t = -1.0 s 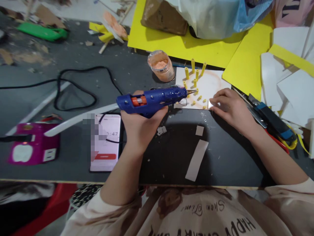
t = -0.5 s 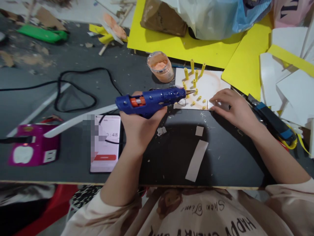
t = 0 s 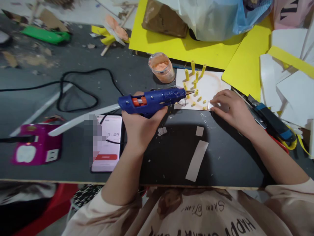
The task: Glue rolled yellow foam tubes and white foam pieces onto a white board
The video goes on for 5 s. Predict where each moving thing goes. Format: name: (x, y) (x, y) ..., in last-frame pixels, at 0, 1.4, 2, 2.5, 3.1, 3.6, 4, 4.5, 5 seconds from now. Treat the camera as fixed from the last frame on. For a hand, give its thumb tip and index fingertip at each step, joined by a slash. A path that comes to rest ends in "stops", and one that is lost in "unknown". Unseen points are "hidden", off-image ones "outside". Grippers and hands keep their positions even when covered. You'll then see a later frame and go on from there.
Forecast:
blue hot glue gun: (151, 102) (170, 112) (174, 114) (171, 113) (167, 109) (175, 116) (178, 116) (175, 114) (174, 113)
small white foam square: (200, 131) (210, 117) (209, 117) (210, 115) (213, 114) (213, 112) (211, 113) (213, 111) (215, 110)
left hand: (164, 105)/(150, 102) (176, 117)/(171, 120) (179, 118)/(174, 119) (176, 116)/(173, 117) (172, 114)/(167, 114) (180, 119)/(180, 119) (181, 120)/(180, 121) (179, 119)/(176, 119) (177, 118)/(174, 118)
right hand: (213, 107)/(211, 105) (210, 123)/(212, 112) (210, 124)/(210, 112) (212, 121)/(212, 111) (214, 122)/(216, 109) (212, 121)/(216, 108) (212, 121)/(215, 109) (214, 119)/(216, 107) (215, 118)/(218, 106)

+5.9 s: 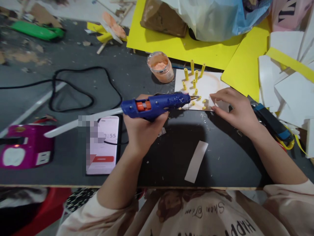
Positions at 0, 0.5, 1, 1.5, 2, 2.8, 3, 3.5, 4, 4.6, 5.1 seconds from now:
blue hot glue gun: (155, 105) (156, 105) (157, 105) (157, 104) (155, 104) (155, 104) (157, 105) (157, 104) (157, 104) (155, 103) (149, 99)
left hand: (165, 110)/(159, 108) (166, 109)/(160, 108) (167, 110)/(160, 104) (166, 110)/(160, 107) (166, 109)/(159, 105) (166, 109)/(159, 104) (166, 110)/(159, 106) (167, 109)/(158, 106) (165, 108)/(156, 104) (165, 108)/(155, 103) (156, 106)/(146, 100)
right hand: (214, 106)/(209, 100) (211, 108)/(206, 103) (212, 108)/(206, 101) (212, 108)/(208, 104) (215, 105)/(210, 99) (211, 105)/(210, 106) (210, 107)/(208, 107) (212, 105)/(212, 105) (212, 104)/(211, 103) stops

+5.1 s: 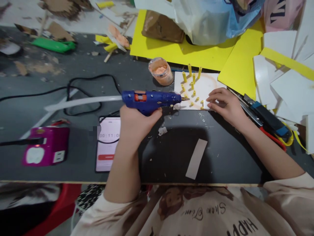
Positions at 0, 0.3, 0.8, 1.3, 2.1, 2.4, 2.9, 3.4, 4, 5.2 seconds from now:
blue hot glue gun: (150, 100) (142, 100) (142, 92) stops
white foam strip: (196, 159) (196, 159) (196, 159) (197, 158) (195, 138) (197, 131) stops
blue and black utility knife: (268, 118) (268, 118) (268, 118) (268, 118) (269, 116) (258, 122) (223, 122) stops
left hand: (157, 107)/(147, 102) (145, 111)/(136, 99) (140, 102)/(130, 90) (194, 168)/(206, 151) (192, 156)/(202, 142) (196, 147)/(204, 137) (199, 147)/(203, 136) stops
right hand: (208, 104)/(206, 103) (208, 104)/(207, 101) (209, 103)/(206, 103) (212, 100)/(211, 97) (264, 118)/(264, 106) (255, 127)/(246, 113) (219, 125)/(215, 121) (219, 123)/(216, 119) (219, 123)/(218, 120) (218, 124)/(219, 120)

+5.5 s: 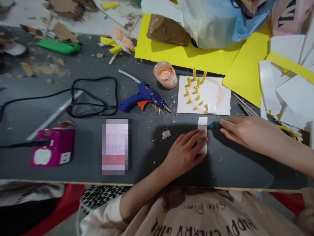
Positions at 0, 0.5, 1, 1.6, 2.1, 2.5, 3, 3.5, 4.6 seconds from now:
white foam strip: (202, 136) (202, 136) (202, 136) (202, 136) (202, 135) (203, 136) (208, 142) (210, 146) (212, 145)
blue and black utility knife: (227, 127) (225, 126) (225, 126) (228, 126) (233, 127) (257, 126) (282, 124) (284, 128) (284, 128)
small white foam square: hidden hidden hidden hidden hidden hidden hidden (211, 128) (232, 127)
left hand: (203, 151)/(206, 140) (203, 151)/(207, 140) (203, 150)/(207, 140) (203, 150)/(207, 140) (203, 150)/(207, 140) (203, 150)/(207, 140) (208, 157)/(211, 147) (210, 160)/(214, 150) (151, 108)/(145, 100)
right hand: (223, 129)/(223, 125) (223, 130)/(227, 131) (224, 129)/(227, 130) (227, 129)/(228, 129) (230, 131)/(231, 129) unknown

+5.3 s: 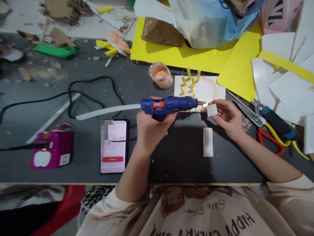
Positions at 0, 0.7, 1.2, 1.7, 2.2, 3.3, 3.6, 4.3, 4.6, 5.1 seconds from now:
blue hot glue gun: (168, 106) (170, 108) (172, 109) (173, 109) (173, 108) (175, 112) (177, 112) (176, 111) (172, 112) (136, 100)
small white foam square: (212, 110) (206, 114) (205, 114) (205, 115) (207, 113) (209, 110) (209, 111) (213, 106) (216, 106) (218, 104)
left hand: (174, 109)/(168, 108) (177, 114)/(171, 115) (177, 115)/(172, 115) (178, 115)/(173, 116) (178, 115)/(174, 115) (180, 118)/(175, 118) (181, 118)/(175, 119) (179, 118)/(172, 122) (178, 117)/(171, 116) (138, 113)/(130, 104)
right hand: (211, 118)/(213, 103) (208, 120)/(212, 109) (207, 121)/(211, 110) (207, 121)/(211, 111) (208, 119)/(213, 109) (209, 117)/(214, 109) (208, 118)/(213, 109) (213, 112)/(219, 106) (215, 113)/(222, 106) (216, 111)/(222, 104)

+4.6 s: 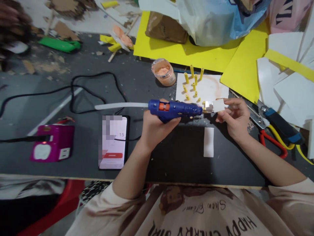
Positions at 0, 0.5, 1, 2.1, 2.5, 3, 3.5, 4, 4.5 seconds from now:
blue hot glue gun: (173, 109) (137, 97) (137, 87) stops
small white foam square: (218, 106) (220, 103) (221, 102) (208, 104) (204, 105) stops
left hand: (179, 116)/(172, 114) (139, 110)/(131, 101) (139, 94)/(128, 78) (184, 116)/(184, 122) (184, 117)/(185, 122) (184, 117)/(185, 122) (184, 117)/(185, 122) (191, 121)/(195, 116) (194, 120)/(200, 106)
right hand: (217, 112)/(225, 105) (219, 110)/(225, 104) (220, 108)/(225, 102) (209, 110)/(211, 105) (206, 110)/(203, 109) (205, 110)/(202, 109) (214, 102)/(210, 100) (205, 109)/(204, 104) (205, 109)/(204, 104)

